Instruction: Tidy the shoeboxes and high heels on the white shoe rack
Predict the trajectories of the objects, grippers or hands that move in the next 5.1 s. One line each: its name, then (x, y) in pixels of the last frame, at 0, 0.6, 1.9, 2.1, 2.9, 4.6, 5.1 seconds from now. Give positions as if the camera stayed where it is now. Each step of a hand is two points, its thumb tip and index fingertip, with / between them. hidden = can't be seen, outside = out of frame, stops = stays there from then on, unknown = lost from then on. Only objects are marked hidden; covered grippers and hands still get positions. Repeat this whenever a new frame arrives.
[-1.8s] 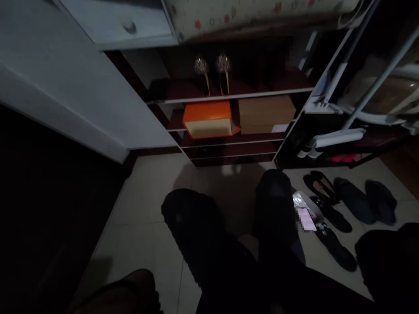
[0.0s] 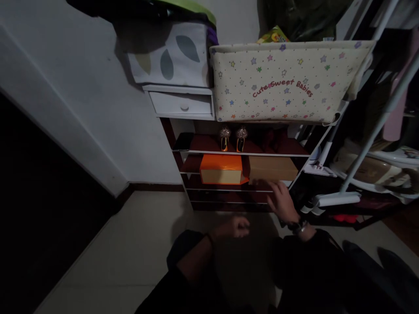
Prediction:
orange shoebox: (222, 169) (219, 169) (205, 172) stops
left hand: (254, 234)/(249, 227) (221, 185)/(219, 183) (194, 179)/(198, 175) unknown
right hand: (267, 198)/(260, 187) (265, 186)/(258, 177) (267, 191)/(262, 180) (276, 170)/(278, 155) (249, 153)/(251, 135) (245, 205)/(239, 204) unknown

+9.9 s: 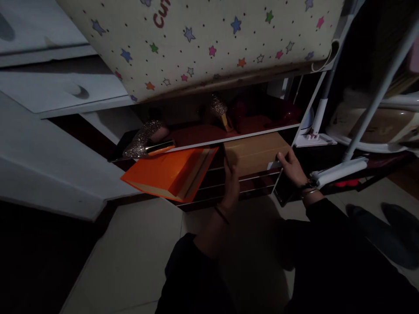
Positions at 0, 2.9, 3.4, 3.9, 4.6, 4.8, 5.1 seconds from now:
orange shoebox: (170, 174) (186, 172) stops
glittery high heel: (145, 140) (145, 140) (145, 140) (144, 142) (166, 126) (181, 122) (159, 125)
right hand: (278, 154)/(280, 142) (211, 190)/(225, 167) (221, 192)/(225, 170) (230, 178)/(232, 157) (222, 129)/(224, 103) (223, 127)/(225, 104) (219, 124)/(221, 102)

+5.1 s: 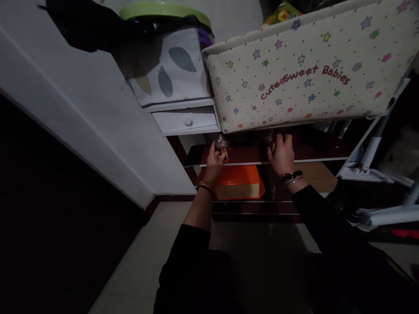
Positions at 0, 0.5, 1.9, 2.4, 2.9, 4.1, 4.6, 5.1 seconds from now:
glittery high heel: (221, 144) (222, 144) (232, 147) stops
glittery high heel: (270, 140) (264, 140) (246, 145) stops
dark red high heel: (291, 143) (291, 143) (291, 143) (291, 143) (291, 141) (275, 141) stops
dark red high heel: (334, 146) (334, 146) (334, 146) (334, 146) hidden (293, 139) stops
left hand: (227, 154)/(215, 141) (227, 156)/(215, 140) (234, 157)/(221, 143) (235, 159)/(221, 148) (296, 149)/(278, 135) (281, 151)/(268, 132) (282, 149)/(264, 135) unknown
right hand: (270, 148)/(274, 131) (256, 148)/(264, 138) (239, 155)/(247, 142) (285, 165)/(298, 145) unknown

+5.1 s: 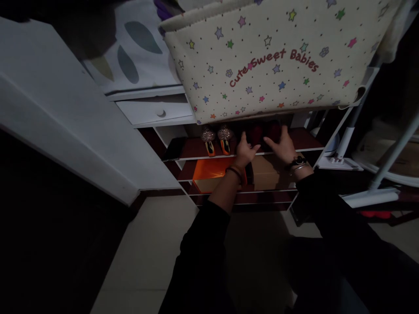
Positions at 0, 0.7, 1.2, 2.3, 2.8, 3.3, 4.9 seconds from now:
right hand: (263, 139)/(275, 123) (275, 195)/(285, 152) (298, 236)/(310, 180) (285, 198)/(292, 206) (290, 202)/(298, 212) (340, 209)/(348, 231) unknown

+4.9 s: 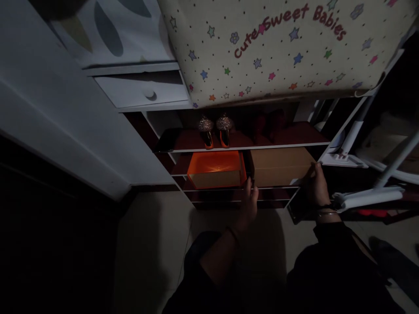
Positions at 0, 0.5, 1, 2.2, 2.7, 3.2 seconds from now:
brown cardboard shoebox: (282, 167) (284, 170) (286, 171) hidden (308, 210) hidden
left hand: (255, 186)/(252, 177) (265, 198)/(259, 186) (251, 190)/(250, 184) (263, 200)/(272, 193) (273, 223)/(261, 199) (242, 198)/(240, 189)

